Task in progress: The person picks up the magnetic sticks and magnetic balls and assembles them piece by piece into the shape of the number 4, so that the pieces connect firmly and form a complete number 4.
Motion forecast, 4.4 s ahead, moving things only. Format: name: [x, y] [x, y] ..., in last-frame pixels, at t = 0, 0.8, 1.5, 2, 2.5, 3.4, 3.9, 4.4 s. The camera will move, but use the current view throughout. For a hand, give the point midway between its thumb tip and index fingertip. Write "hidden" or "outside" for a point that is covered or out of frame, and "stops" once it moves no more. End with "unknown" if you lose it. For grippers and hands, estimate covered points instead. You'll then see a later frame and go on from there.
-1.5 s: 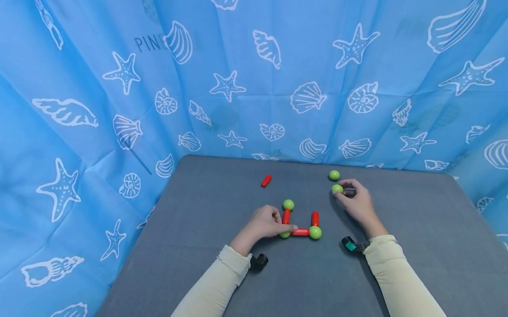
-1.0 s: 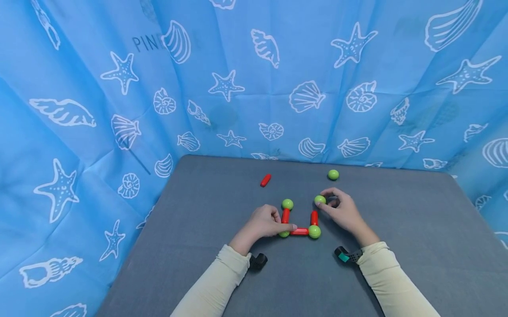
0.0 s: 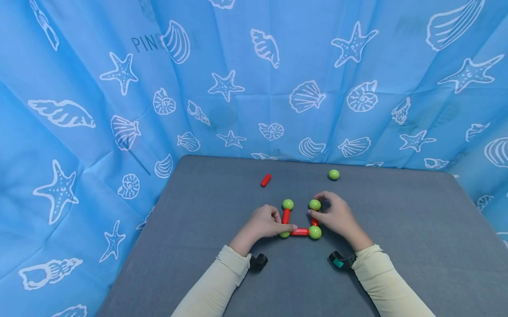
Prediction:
right hand: [317, 205] [318, 205] [318, 205] [317, 203] [319, 199] [289, 181] [276, 179] [271, 181]

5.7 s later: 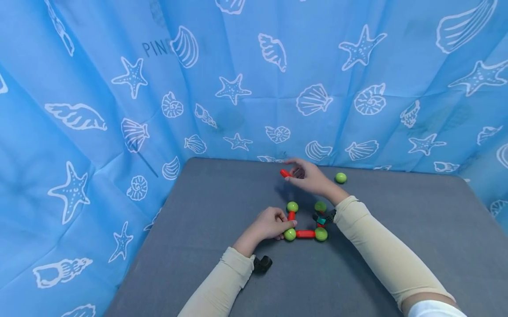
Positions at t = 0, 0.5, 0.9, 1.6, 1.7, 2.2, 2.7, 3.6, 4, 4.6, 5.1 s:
green magnetic ball: [320, 207] [320, 207] [320, 207] [320, 207] [320, 207] [320, 207] [320, 207] [320, 207] [320, 207] [320, 201] [311, 189]
red magnetic stick: [286, 173] [303, 187] [315, 202] [325, 235] [325, 238] [323, 244] [322, 248] [323, 250] [324, 250] [322, 240] [312, 225]
red and green stick-and-ball assembly: [305, 234] [305, 233] [305, 233] [305, 234] [305, 233] [305, 234] [305, 234] [305, 234] [306, 234] [305, 227] [296, 212]
left hand: [297, 225] [297, 226] [297, 226] [297, 226] [297, 226] [296, 227] [297, 226] [298, 225] [297, 232] [295, 228] [287, 213]
right hand: [289, 172] [309, 189] [321, 203] [331, 231] [331, 234] [329, 240] [329, 243] [330, 244] [333, 234] [329, 226] [319, 212]

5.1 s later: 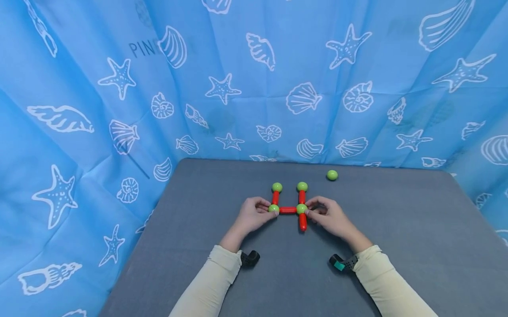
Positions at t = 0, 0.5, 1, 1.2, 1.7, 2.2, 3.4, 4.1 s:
green magnetic ball: [333, 175] [333, 175] [331, 175] [332, 177] [326, 183] [317, 198] [304, 233] [303, 237]
right hand: [311, 210] [323, 185] [333, 175] [334, 176] [330, 181] [320, 196] [307, 232] [307, 232]

